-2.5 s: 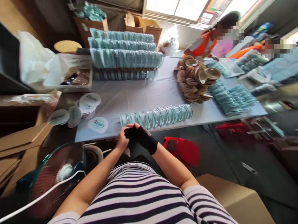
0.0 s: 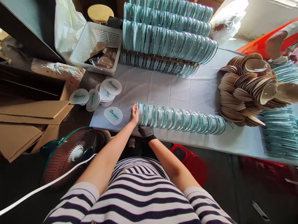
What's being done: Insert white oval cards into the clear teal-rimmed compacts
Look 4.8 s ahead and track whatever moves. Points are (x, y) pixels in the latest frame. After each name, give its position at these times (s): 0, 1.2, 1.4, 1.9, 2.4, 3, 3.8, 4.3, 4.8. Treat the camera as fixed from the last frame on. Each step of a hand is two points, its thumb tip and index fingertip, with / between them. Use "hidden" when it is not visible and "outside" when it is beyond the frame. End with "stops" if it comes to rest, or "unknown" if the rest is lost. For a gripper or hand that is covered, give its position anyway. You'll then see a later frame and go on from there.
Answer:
left hand: (137, 108)/(136, 104) (149, 117)/(149, 111) (149, 117)/(149, 111) (148, 117)/(149, 110) (156, 121)/(157, 113) (156, 121)/(157, 113) (165, 124)/(166, 114) unknown
right hand: (139, 129)/(139, 129) (151, 107)/(150, 107) (151, 116)/(151, 115) (153, 128)/(153, 127) (158, 112)/(158, 110) (156, 131)/(156, 132) (167, 109)/(165, 109) (165, 131)/(164, 132) (179, 114)/(178, 113)

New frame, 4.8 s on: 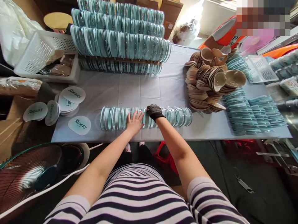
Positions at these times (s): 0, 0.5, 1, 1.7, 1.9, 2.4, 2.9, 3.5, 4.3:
left hand: (142, 124)/(143, 114) (142, 124)/(144, 115) (147, 123)/(148, 114) (152, 121)/(153, 113) (152, 122)/(152, 113) (159, 122)/(161, 114) (160, 121)/(161, 113) (163, 123)/(164, 112) (169, 122)/(170, 114)
right hand: (147, 111)/(148, 111) (147, 120)/(147, 121) (152, 122)/(152, 121) (155, 127)/(154, 128) (152, 131)/(152, 130) (161, 110)/(161, 109) (163, 118)/(162, 119) (173, 117)/(172, 116) (172, 113)/(171, 114)

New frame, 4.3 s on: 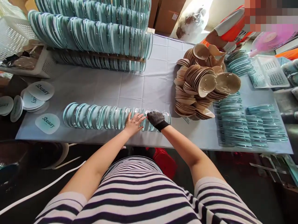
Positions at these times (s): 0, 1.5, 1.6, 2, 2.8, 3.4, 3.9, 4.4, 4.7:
left hand: (142, 126)/(146, 117) (153, 125)/(155, 114) (153, 125)/(155, 114) (154, 126)/(156, 114) (161, 127)/(164, 115) (158, 124)/(159, 112) (25, 118)/(17, 116) (21, 113)/(21, 114) (32, 118)/(35, 118)
right hand: (147, 116)/(148, 117) (157, 127)/(155, 127) (157, 129)/(155, 129) (163, 127)/(161, 126) (163, 130)/(162, 131) (154, 138)/(152, 137) (70, 111)/(73, 110) (17, 114)/(29, 112) (24, 109)/(30, 107)

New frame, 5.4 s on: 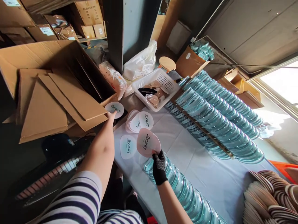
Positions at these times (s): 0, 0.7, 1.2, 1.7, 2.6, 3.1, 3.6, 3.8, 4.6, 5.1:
stack of white oval cards: (148, 143) (156, 136) (130, 149) (128, 151) (129, 148) (127, 149) (128, 147) (126, 147) (125, 154) (167, 184)
stack of white oval cards: (120, 109) (127, 108) (129, 148) hidden hidden hidden hidden hidden hidden hidden
right hand: (153, 151)/(153, 148) (162, 142)/(165, 137) (137, 155)/(135, 151) (131, 156)/(133, 145) (132, 145)/(134, 143) unknown

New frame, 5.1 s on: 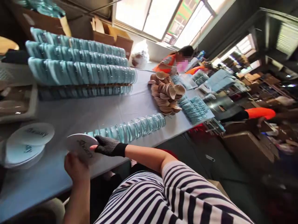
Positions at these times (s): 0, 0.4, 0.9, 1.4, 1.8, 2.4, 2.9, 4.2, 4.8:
stack of white oval cards: (83, 148) (140, 136) (166, 130) (166, 128) (164, 131) (155, 123) (157, 110) (158, 110) (160, 111)
white oval card: hidden hidden hidden hidden (166, 129) (162, 119) (167, 130) (161, 122) hidden
right hand: (89, 150)/(89, 143) (144, 129)/(142, 125) (170, 126)/(166, 129) (171, 126)/(165, 127) (170, 126)/(163, 127) (168, 124)/(164, 124) (172, 132)/(170, 133) (162, 124)/(161, 127) (167, 114)/(166, 109)

